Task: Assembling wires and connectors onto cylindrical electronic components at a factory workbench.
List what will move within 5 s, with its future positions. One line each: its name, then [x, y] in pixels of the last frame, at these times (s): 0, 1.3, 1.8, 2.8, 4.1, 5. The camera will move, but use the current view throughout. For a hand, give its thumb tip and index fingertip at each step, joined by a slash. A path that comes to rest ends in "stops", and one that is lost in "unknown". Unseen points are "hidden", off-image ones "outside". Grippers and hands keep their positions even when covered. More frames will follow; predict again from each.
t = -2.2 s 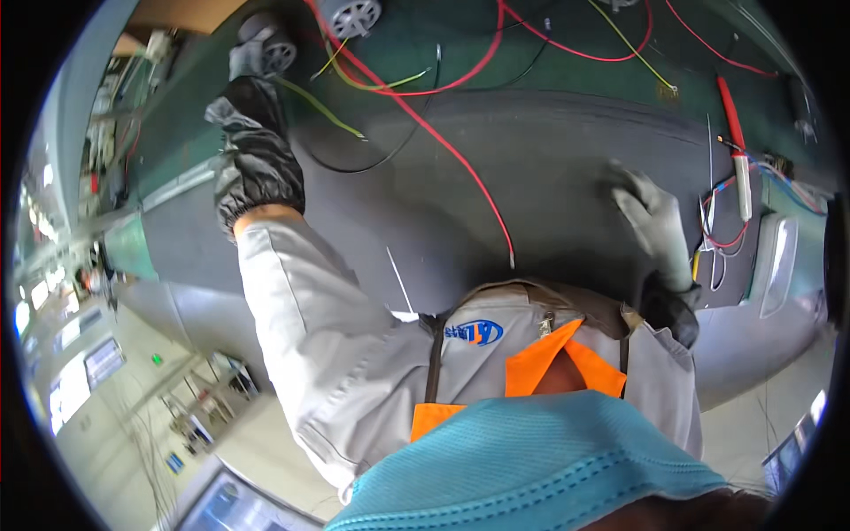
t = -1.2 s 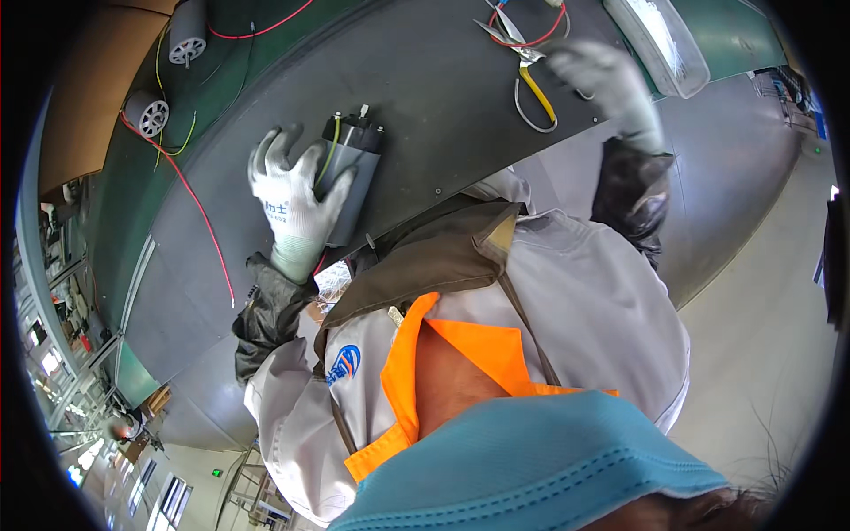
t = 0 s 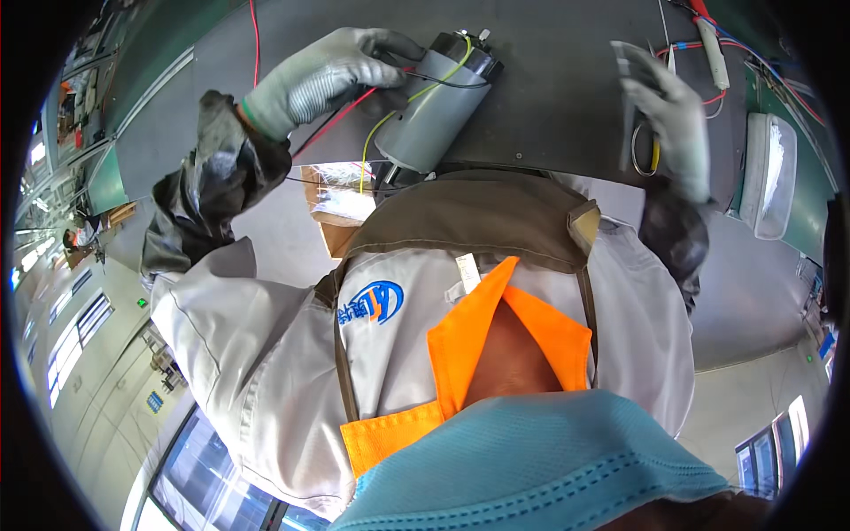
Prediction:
gray cylindrical motor with wires: [438, 106] [428, 116] [429, 120] [458, 126] [456, 121] [447, 119]
scissors with yellow handle: [651, 126] [651, 126] [651, 126] [651, 126] [651, 126] [635, 206]
white zip tie: [624, 86] [422, 77] [424, 42] hidden [469, 49] [475, 34]
left hand: [408, 76]/[417, 57] [408, 72]/[381, 106] [419, 52]/[425, 56] [468, 60]/[476, 42] [433, 101]/[448, 75] [455, 17]/outside
right hand: [636, 82]/[630, 61] [461, 108]/[437, 91] [460, 105]/[433, 86] [496, 52]/[495, 34] outside [621, 223]/[650, 193]

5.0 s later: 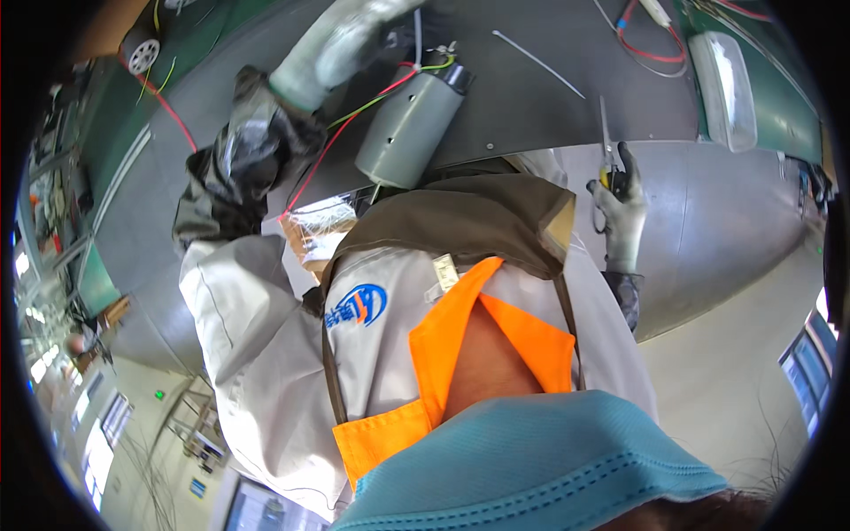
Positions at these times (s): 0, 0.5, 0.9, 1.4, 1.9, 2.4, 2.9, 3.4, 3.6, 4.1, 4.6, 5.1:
gray cylindrical motor with wires: [412, 126] [413, 128] [411, 121] outside hidden hidden hidden hidden hidden outside stops
scissors with yellow handle: [610, 162] [482, 80] [544, 52] [580, 34] stops
red and white test probe: [653, 9] [653, 9] [653, 9] [653, 9] [653, 9] [653, 9] [653, 9] [653, 9] outside outside outside outside
blue test lead with clip: outside outside outside outside outside [676, 144] [665, 175] [660, 132] [663, 63] [694, 146] [710, 159] [701, 130]
white zip tie: [418, 37] [416, 34] [287, 129] hidden hidden hidden hidden hidden hidden hidden hidden hidden
left hand: [397, 25]/outside outside [304, 86]/[304, 47] outside [349, 104]/[359, 111] [427, 49]/[445, 59] [463, 5]/[485, 14] [470, 27]/[500, 26] [461, 30]/[484, 26] [496, 69]/[514, 71] [514, 57]/[533, 71] [511, 56]/[541, 71]
right hand: [601, 183]/[619, 147] [474, 119]/[513, 67] [532, 86]/[550, 60] outside outside [508, 93]/[488, 53] [520, 64]/[524, 15] [514, 55]/[516, 3] [616, 12]/outside outside outside [656, 32]/outside

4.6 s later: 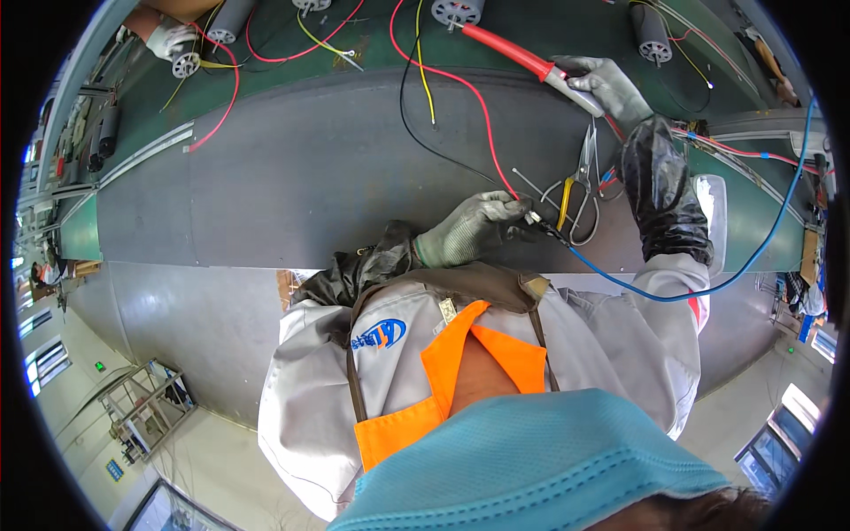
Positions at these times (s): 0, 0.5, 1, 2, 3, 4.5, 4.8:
gray cylindrical motor with wires: [232, 16] [232, 16] [213, 65] [190, 198] [200, 192] stops
gray cylindrical motor with wires: [312, 3] [312, 3] [312, 3] [302, 34] [397, 236] [399, 226] [367, 178]
red and white test probe: [537, 66] [633, 137] [631, 136] [637, 157] stops
blue test lead with clip: [657, 297] [658, 271] [705, 155] stops
left hand: [520, 199]/[532, 209] [518, 198]/[538, 212] [387, 168]/[387, 162] [210, 202]/[179, 189] [362, 188]/[365, 165] [362, 192]/[372, 204] [350, 196]/[339, 222]
right hand: [569, 83]/[554, 60] [645, 176]/[656, 145] [615, 161]/[613, 158] [310, 22]/[310, 28] [396, 175]/[367, 152] [323, 358]/[319, 354] [353, 265]/[346, 256]

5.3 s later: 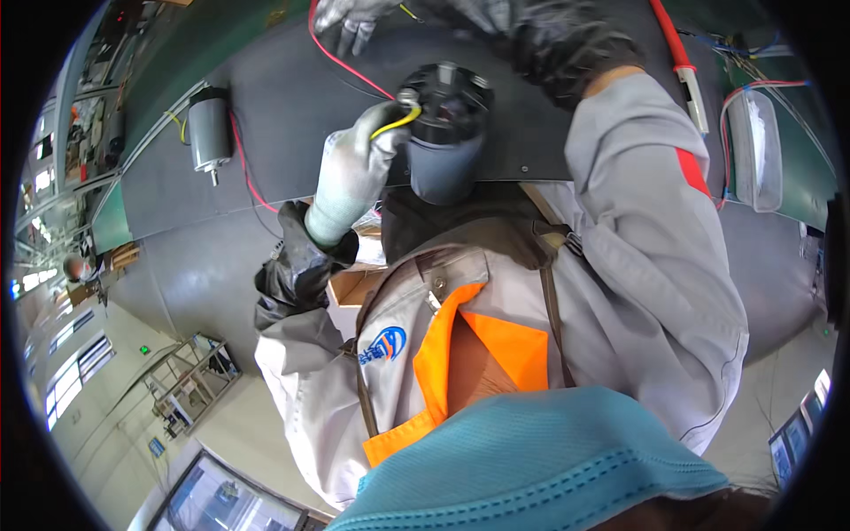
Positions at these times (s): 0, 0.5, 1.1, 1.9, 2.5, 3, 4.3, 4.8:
gray cylindrical motor with wires: [445, 133] [490, 120] [462, 115] [458, 106] [452, 108] [468, 102] [488, 102] [500, 108]
white zip tie: [588, 96] [588, 96] [588, 96] [566, 69] [418, 61] hidden [493, 45] [518, 41]
left hand: [408, 128]/[400, 103] [510, 70]/[496, 68] [413, 142]/[385, 102] [406, 70]/[403, 86] [414, 67]/[421, 79] [456, 47]/[452, 48] [476, 51]/[474, 28] [498, 63]/[495, 45]
right hand: [337, 31]/[332, 28] [525, 22]/[516, 6] [456, 46]/[475, 32] [571, 41]/[557, 27] [458, 87]/[446, 70] [484, 16]/[470, 0] [516, 32]/[512, 25] [533, 13]/[538, 2]

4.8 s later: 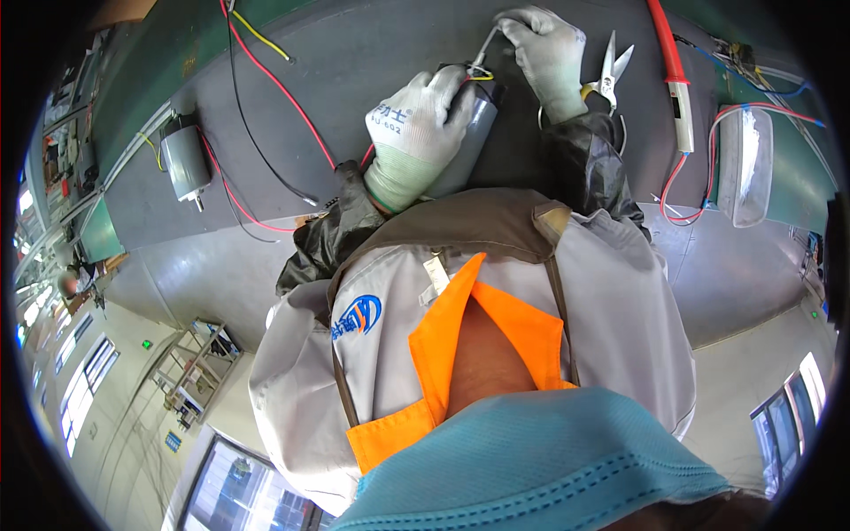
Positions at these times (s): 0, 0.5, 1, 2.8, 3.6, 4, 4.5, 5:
gray cylindrical motor with wires: [465, 133] [455, 154] [447, 147] outside stops
scissors with yellow handle: [606, 88] [606, 88] [584, 106] [610, 102] stops
red and white test probe: [676, 80] [676, 80] [676, 80] [676, 80] [676, 80] [676, 80] [676, 80] [633, 30]
blue test lead with clip: [760, 85] [760, 85] [760, 85] [760, 85] [651, 266] [634, 289] [610, 286] [597, 174]
white zip tie: [486, 46] [499, 49] [516, 53] hidden hidden hidden hidden hidden
left hand: [461, 92]/[456, 73] [446, 127]/[468, 100] [482, 65]/[480, 53] [281, 16]/[296, 0] [407, 71]/[440, 63] [434, 58]/[459, 50] [460, 67]/[473, 71] [394, 75]/[422, 64]
right hand: [502, 17]/[508, 3] [452, 32]/[442, 36] [569, 154]/[583, 117] [676, 71]/[685, 61] [494, 126]/[486, 71] [496, 112]/[500, 55] [485, 111]/[493, 65] [637, 53]/[646, 22]

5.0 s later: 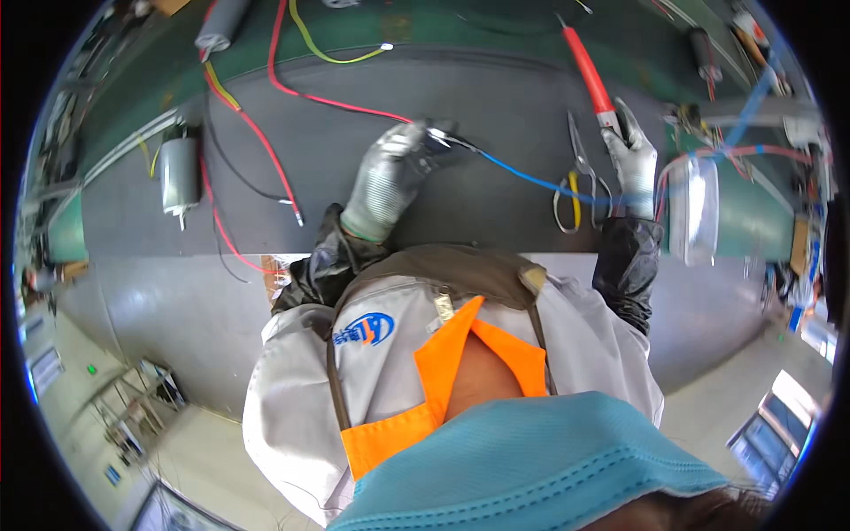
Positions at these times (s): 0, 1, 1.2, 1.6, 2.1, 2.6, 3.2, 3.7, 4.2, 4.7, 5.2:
gray cylindrical motor with wires: outside outside outside outside outside outside [421, 174] [400, 171] [380, 179] [395, 186] [410, 181]
red and white test probe: [602, 106] [637, 127] [649, 156] stops
blue test lead with clip: [584, 198] [588, 190] [601, 189] [662, 113] stops
left hand: [410, 126]/[434, 122] [420, 120]/[452, 126] [443, 128]/[455, 147] [105, 156]/[87, 168] [334, 41]/[337, 21] [395, 32]/[392, 5] [347, 143]/[367, 125] [377, 122]/[379, 137] [362, 114]/[354, 149] [387, 163]/[367, 156] [394, 143]/[377, 153]
right hand: [603, 126]/[613, 99] [633, 165]/[644, 130] [505, 220]/[492, 173] [511, 74]/[516, 52] outside [478, 28]/[491, 9] [500, 142]/[495, 104] [272, 302]/[266, 289] [705, 175]/[700, 174] [683, 164]/[689, 164] [686, 176]/[688, 172]

